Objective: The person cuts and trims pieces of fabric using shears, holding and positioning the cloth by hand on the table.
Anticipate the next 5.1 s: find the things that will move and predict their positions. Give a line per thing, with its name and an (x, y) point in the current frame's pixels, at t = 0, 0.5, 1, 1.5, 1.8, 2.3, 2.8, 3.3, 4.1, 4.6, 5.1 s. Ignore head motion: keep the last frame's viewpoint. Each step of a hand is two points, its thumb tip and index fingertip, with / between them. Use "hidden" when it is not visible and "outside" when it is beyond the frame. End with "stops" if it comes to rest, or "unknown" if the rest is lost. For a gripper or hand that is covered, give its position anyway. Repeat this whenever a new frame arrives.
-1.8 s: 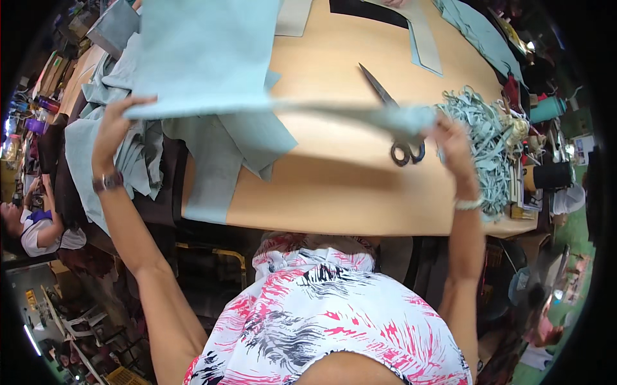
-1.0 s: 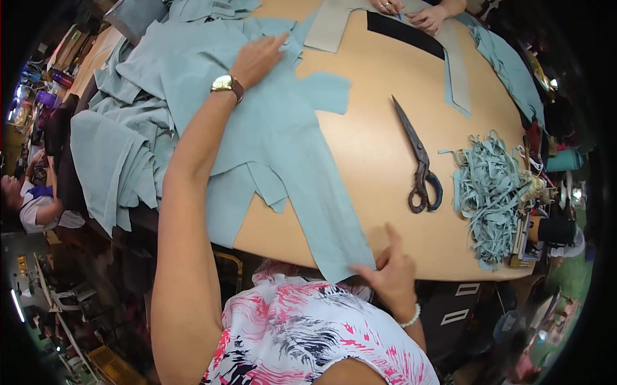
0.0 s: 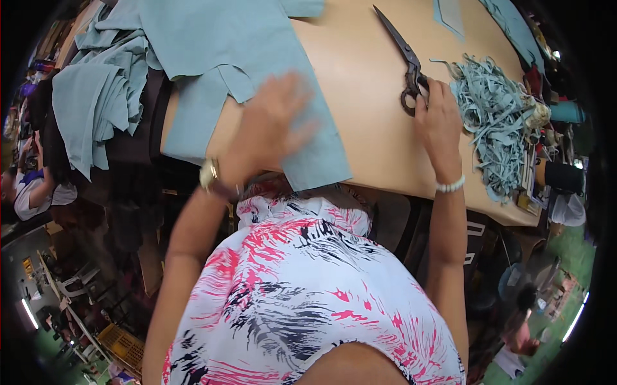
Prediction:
light blue fabric panel: (246, 43) (256, 67) (243, 73) (199, 48) (217, 38) (246, 46) (265, 54) (260, 54) (263, 58) (258, 63) (264, 68)
large black shears: (412, 67) (404, 153) (386, 231) (301, 113) (334, 24) (391, 133) (383, 233) (380, 222) (380, 221) (371, 209) (372, 213)
left hand: (307, 115)/(306, 86) (334, 179)/(351, 164) (337, 177)/(352, 165) (340, 190)/(353, 176) (341, 197)/(350, 187) (343, 184)/(356, 173) (344, 182)/(358, 174) (342, 184)/(360, 177) (342, 185)/(358, 179) (341, 190)/(358, 184) (341, 192)/(355, 185)
right hand: (419, 96)/(425, 84) (410, 196)/(422, 193) (386, 279)/(402, 276) (352, 145)/(361, 132) (356, 53)/(370, 49) (399, 171)/(414, 182) (376, 281)/(389, 279) (371, 268)/(386, 269) (374, 270)/(388, 271) (365, 251)/(377, 253) (369, 254)/(380, 259)

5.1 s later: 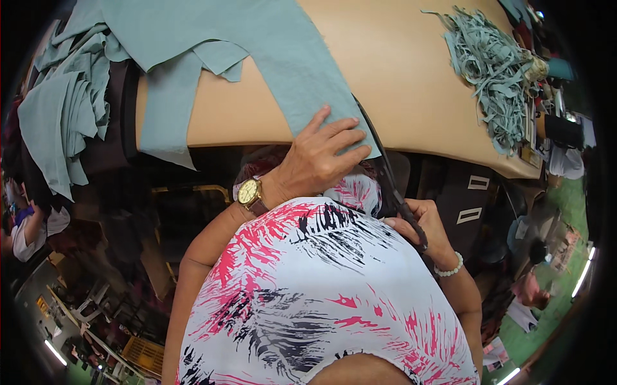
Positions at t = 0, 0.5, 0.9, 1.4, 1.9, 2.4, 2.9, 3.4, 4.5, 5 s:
light blue fabric panel: (246, 29) (245, 32) (243, 36) (242, 27) (240, 31) (240, 37) (232, 31) (232, 22) (221, 19) (241, 32)
large black shears: (389, 178) (380, 151) (381, 152) (378, 159) (374, 148) (371, 152) (364, 136) (361, 132) (354, 122) (364, 138)
left hand: (348, 158)/(363, 149) (351, 166)/(366, 158) (349, 170)/(366, 160) (336, 137)/(332, 91) (330, 138)/(344, 108) (329, 147)/(345, 114) (328, 153)/(348, 120) (328, 159)/(350, 128) (327, 152)/(336, 101) (324, 110)/(339, 78)
right hand: (385, 223)/(397, 226) (379, 198)/(386, 201) (379, 197)/(388, 203) (382, 209)/(393, 214) (377, 201)/(387, 205) (371, 195)/(376, 202) (363, 180)/(367, 189) (357, 175)/(366, 189) (353, 161)/(358, 175) (367, 189)/(369, 198)

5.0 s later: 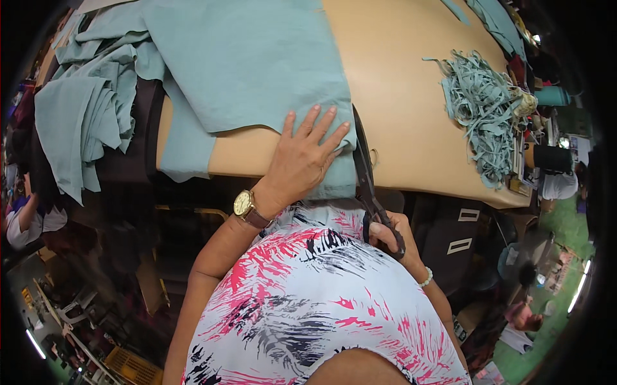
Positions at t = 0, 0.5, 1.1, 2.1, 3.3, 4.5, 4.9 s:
large black shears: (365, 178) (363, 170) (362, 175) (365, 160) (364, 141) (363, 128) (365, 125)
left hand: (332, 152)/(347, 124) (333, 167)/(353, 138) (329, 167)/(350, 141) (329, 179)/(350, 153) (325, 189)/(352, 165) unknown
right hand: (366, 223)/(367, 231) (368, 205)/(365, 220) (357, 213)/(359, 224) (359, 189)/(358, 209) (367, 168)/(361, 188) (364, 149)/(366, 180) (360, 149)/(363, 174)

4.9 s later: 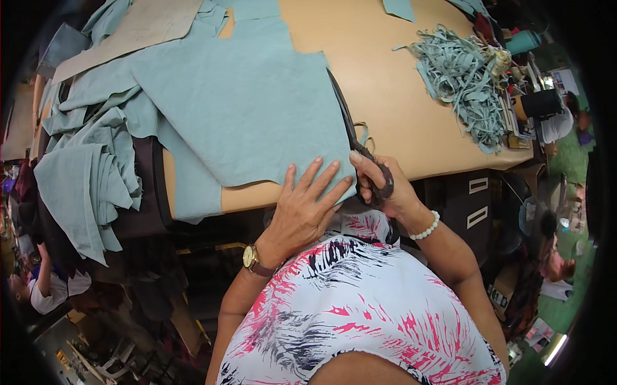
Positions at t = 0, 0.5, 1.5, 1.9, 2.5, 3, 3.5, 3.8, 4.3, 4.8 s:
light blue fabric panel: (251, 111) (250, 112) (249, 105) (240, 106) (246, 106) (260, 105) (275, 109) (274, 108) (100, 154) (270, 127)
large black shears: (351, 133) (350, 125) (382, 54) (377, 42) stops
thin blue fabric strip: (365, 134) (365, 134) (365, 134) (365, 134) (426, 61) hidden hidden hidden hidden hidden
left hand: (333, 207)/(348, 179) (330, 207)/(349, 180) (332, 199)/(329, 166) (316, 161)/(300, 127) (314, 161)/(298, 126) (334, 176)/(323, 138) (186, 59)/(170, 54) (182, 61)/(177, 64) unknown
right hand: (353, 156)/(362, 178) (349, 142)/(361, 167) (377, 79)/(394, 88) (347, 125)/(349, 95) (460, 40)/(457, 33) (375, 13)/(376, 7) (328, 72)/(341, 49) (340, 64)/(345, 59) (215, 84)/(208, 71) (343, 111)/(350, 89)

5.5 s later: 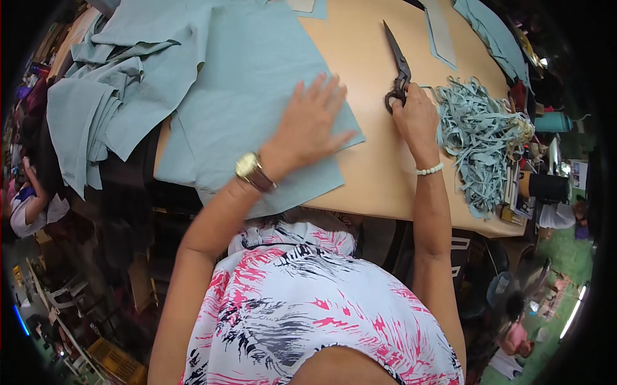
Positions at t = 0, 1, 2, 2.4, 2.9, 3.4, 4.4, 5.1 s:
light blue fabric panel: (255, 106) (259, 124) (259, 129) (259, 129) (259, 132) (259, 132) (261, 137) (264, 142)
large black shears: (402, 73) (372, 224) (368, 214) (368, 219) (361, 205) (362, 214) (359, 206) (358, 192)
left hand: (344, 126)/(341, 87) (338, 174)/(348, 163) (339, 179)/(349, 166) (335, 176)/(346, 162) (338, 189)/(349, 174) (329, 189)/(345, 160) (329, 204)/(348, 178) (328, 217)/(346, 194)
right hand: (398, 100)/(409, 91) (367, 276)/(379, 274) (362, 258)/(378, 264) (362, 264)/(376, 265) (352, 246)/(367, 250) (355, 254)/(368, 258) (348, 243)/(359, 250) (349, 227)/(353, 230)

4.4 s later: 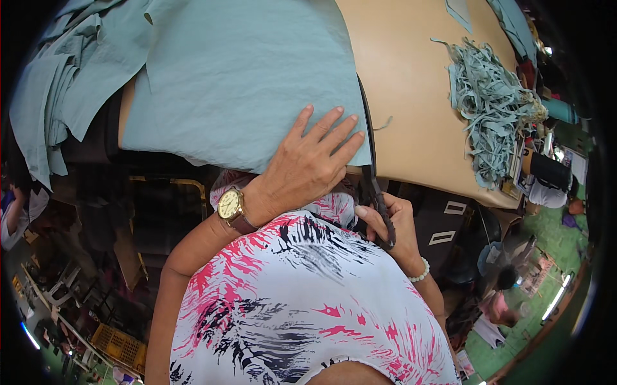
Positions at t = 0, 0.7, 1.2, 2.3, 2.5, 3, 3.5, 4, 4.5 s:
light blue fabric panel: (251, 82) (255, 88) (256, 86) (248, 74) (254, 61) (264, 58) (265, 60) (266, 63) (266, 66)
large black shears: (372, 168) (373, 152) (374, 157) (368, 147) (369, 144) (371, 146) (370, 147) (373, 155) (371, 160)
left hand: (334, 164)/(359, 134) (333, 180)/(357, 154) (330, 183)/(356, 153) (335, 175)/(355, 136) (330, 119)/(336, 75) (334, 127)/(355, 104) (334, 134)/(356, 109) (334, 133)/(354, 112) (332, 136)/(356, 115)
right hand: (355, 210)/(366, 217) (358, 193)/(360, 194) (359, 201)/(362, 201) (358, 182)/(362, 191) (362, 187)/(367, 197) (365, 202)/(368, 211) (362, 196)/(365, 208) (367, 208)/(372, 215) (365, 206)/(365, 215)

